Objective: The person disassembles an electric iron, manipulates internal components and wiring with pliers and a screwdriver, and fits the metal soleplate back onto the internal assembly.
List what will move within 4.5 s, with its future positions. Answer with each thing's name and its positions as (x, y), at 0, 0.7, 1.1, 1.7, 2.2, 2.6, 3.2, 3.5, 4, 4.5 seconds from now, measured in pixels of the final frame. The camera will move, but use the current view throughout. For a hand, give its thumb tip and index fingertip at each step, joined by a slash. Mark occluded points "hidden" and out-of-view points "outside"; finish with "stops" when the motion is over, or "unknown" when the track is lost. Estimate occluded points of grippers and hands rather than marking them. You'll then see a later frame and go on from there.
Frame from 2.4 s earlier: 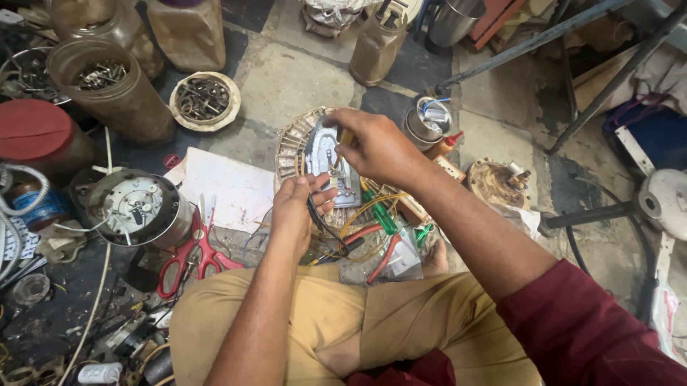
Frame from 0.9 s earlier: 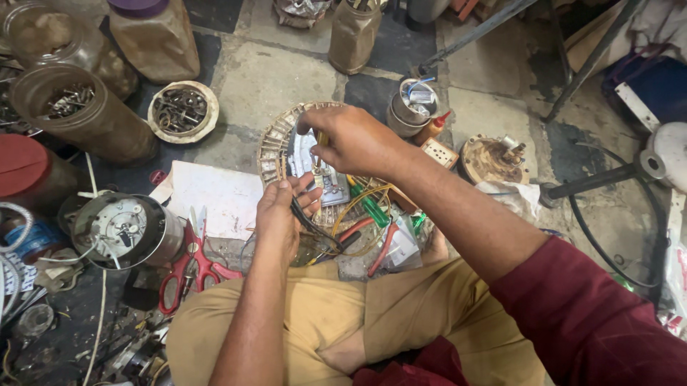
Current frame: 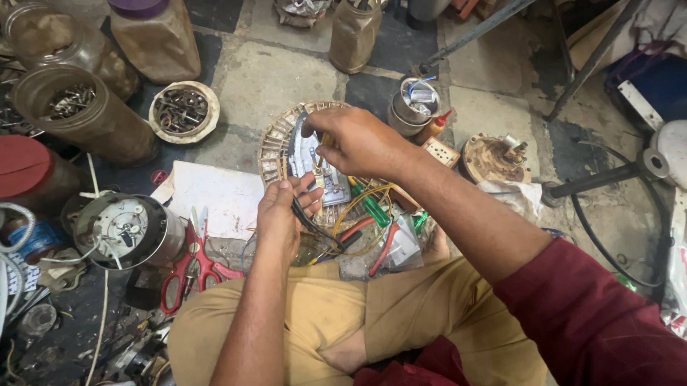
yellow-handled screwdriver: (324, 144) (325, 148) (319, 155) (319, 161) (318, 160) (314, 164) (314, 165) (318, 156) (316, 159) (325, 136)
right hand: (321, 152)/(309, 133) (317, 156)/(312, 137) (318, 157)/(318, 147) (329, 157)/(322, 155) (329, 153)/(321, 152) (325, 154)/(320, 152) (318, 156)/(321, 153) (324, 153)/(307, 142) (321, 152)/(319, 144) (319, 144)/(321, 129)

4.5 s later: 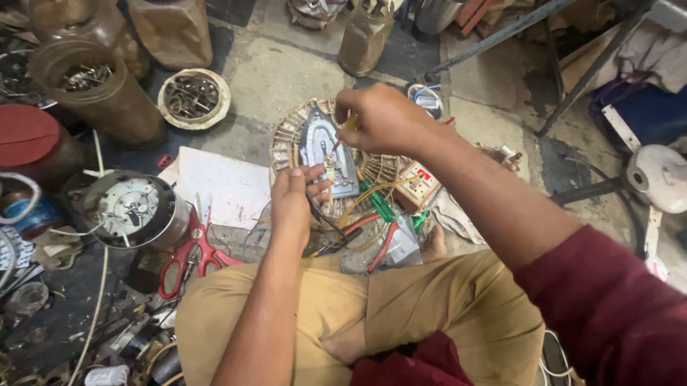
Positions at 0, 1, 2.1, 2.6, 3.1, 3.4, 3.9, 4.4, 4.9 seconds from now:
yellow-handled screwdriver: (348, 128) (364, 150) (409, 150) (403, 151) (402, 149) (398, 150) (398, 149) (394, 155) (371, 162)
pair of test probes with black and yellow wires: (313, 203) (297, 158) (298, 144) (297, 141) (299, 142) (300, 142) (300, 141) (300, 143) (301, 146)
left hand: (295, 170)/(307, 171) (298, 167)/(307, 166) (299, 157)/(312, 156) (299, 153)/(310, 145) (300, 153)/(312, 147) (302, 152)/(315, 146) (302, 152)/(314, 147) (301, 155)/(313, 150) (303, 155)/(315, 156)
right hand: (341, 135)/(344, 120) (357, 158)/(358, 136) (421, 148)/(430, 137) (410, 149)/(420, 138) (407, 147)/(416, 136) (404, 147)/(414, 136) (404, 147)/(413, 135) (392, 162)/(397, 150) (378, 161)/(383, 155)

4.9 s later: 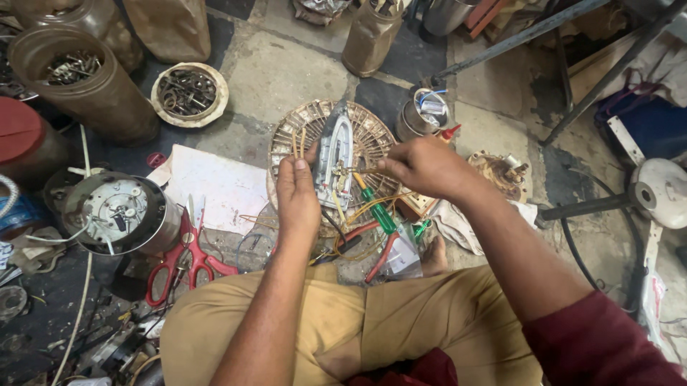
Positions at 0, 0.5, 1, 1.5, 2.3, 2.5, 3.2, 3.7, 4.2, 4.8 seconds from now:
yellow-handled screwdriver: (371, 169) (366, 167) (365, 169) (365, 168) (362, 167) (363, 168) (371, 165) (402, 174) (354, 275) (374, 257)
pair of test probes with black and yellow wires: (298, 150) (297, 148) (297, 147) (296, 147) (300, 147) (299, 147) (298, 145) (309, 214) (317, 239) (329, 245)
left hand: (300, 159)/(313, 161) (298, 160)/(311, 158) (299, 159)/(312, 160) (298, 159)/(312, 160) (301, 159)/(315, 164) (301, 158)/(312, 165) (299, 158)/(312, 163) (280, 162)/(291, 159) (318, 250)/(329, 246) (313, 247)/(306, 239)
right hand: (379, 169)/(384, 163) (376, 175)/(375, 162) (373, 173)/(374, 162) (375, 178)/(370, 163) (373, 173)/(374, 164) (375, 174)/(375, 165) (379, 174)/(377, 164) (403, 185)/(409, 182) (334, 280)/(334, 266) (358, 254)/(350, 252)

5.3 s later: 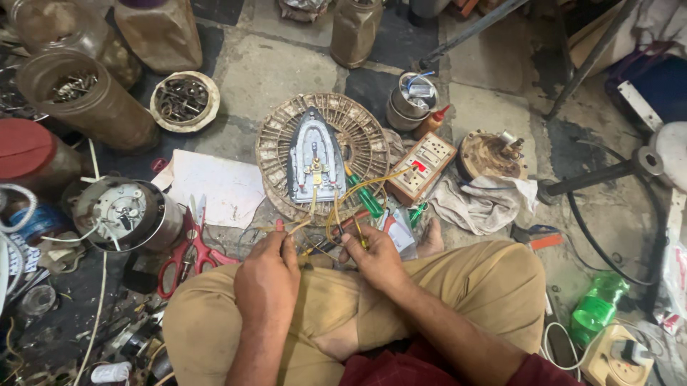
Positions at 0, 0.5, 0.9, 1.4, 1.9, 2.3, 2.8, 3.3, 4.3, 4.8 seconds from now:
metal iron soleplate assembly: (316, 159) (316, 159) (316, 159) (316, 159) (316, 159) (316, 159) (306, 155) (313, 178) (326, 201) (320, 206)
yellow-handled screwdriver: (362, 239) (362, 238) (362, 236) (363, 236) (365, 239) (332, 255) (310, 154) (351, 171) (381, 186) (371, 194)
pair of test probes with black and yellow wires: (313, 231) (313, 229) (312, 230) (313, 230) (303, 224) (291, 230) (243, 159) (257, 154) (262, 170) (263, 174)
left hand: (289, 239)/(285, 238) (289, 238)/(286, 236) (291, 240)/(287, 236) (292, 239)/(287, 237) (288, 237)/(282, 235) (289, 239)/(305, 230) (244, 168)/(258, 169) (266, 156)/(276, 162) (289, 162)/(284, 165) (302, 182)/(279, 169)
right hand: (345, 237)/(341, 238) (345, 237)/(341, 240) (346, 236)/(339, 235) (346, 237)/(339, 235) (346, 237)/(340, 234) (311, 260)/(308, 253) (314, 168)/(315, 153) (330, 162)/(331, 159) (354, 183)/(353, 179) (343, 197)/(342, 191)

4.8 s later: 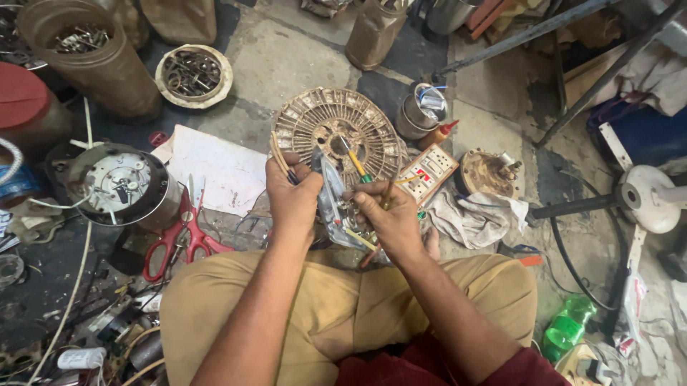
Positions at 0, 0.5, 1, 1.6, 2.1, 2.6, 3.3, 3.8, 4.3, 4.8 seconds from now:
metal iron soleplate assembly: (334, 202) (331, 207) (328, 203) (333, 202) (337, 200) (324, 208) (306, 218) (308, 217) (307, 221) (310, 229)
yellow-handled screwdriver: (386, 197) (386, 195) (378, 197) (381, 194) (394, 193) (394, 197) (364, 210) (363, 207) (360, 204) (374, 219)
pair of test probes with black and yellow wires: (280, 160) (281, 158) (278, 157) (281, 156) (257, 158) (257, 152) (247, 154) (240, 156) (243, 152) (246, 145)
left hand: (319, 174)/(297, 157) (320, 174)/(298, 156) (317, 172)/(295, 157) (319, 175)/(299, 157) (276, 156)/(278, 162) (264, 159)/(276, 157) (257, 160)/(269, 156) (252, 162)/(262, 159) (253, 161)/(264, 157) (255, 154)/(261, 158)
right hand: (359, 196)/(357, 189) (360, 198)/(351, 191) (353, 202)/(348, 195) (357, 198)/(353, 193) (366, 197)/(360, 190) (360, 201)/(352, 192) (335, 216)/(338, 213) (337, 215)/(336, 208) (338, 214)/(340, 202) (346, 226)/(342, 218)

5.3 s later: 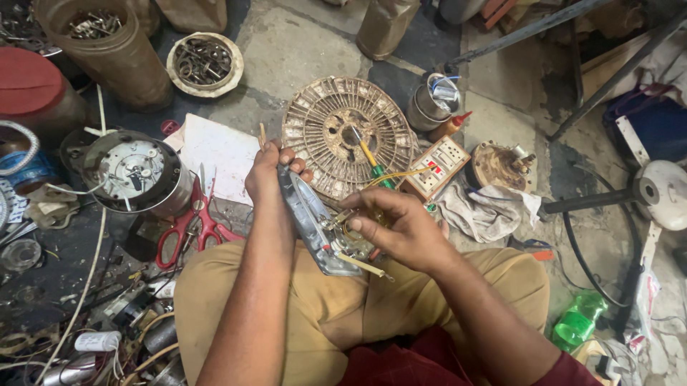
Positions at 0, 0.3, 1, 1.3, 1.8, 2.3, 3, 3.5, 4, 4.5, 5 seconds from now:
pair of test probes with black and yellow wires: (263, 136) (263, 135) (258, 143) (260, 145) stops
right hand: (356, 225)/(347, 209) (348, 214)/(351, 217) (346, 212)/(345, 212) (353, 214)/(341, 206) (348, 220)/(343, 209) (337, 201)/(349, 218) (349, 212)/(329, 203) (345, 213)/(336, 199) (338, 204)/(360, 225) (343, 219)/(341, 212) (342, 222)/(332, 210)

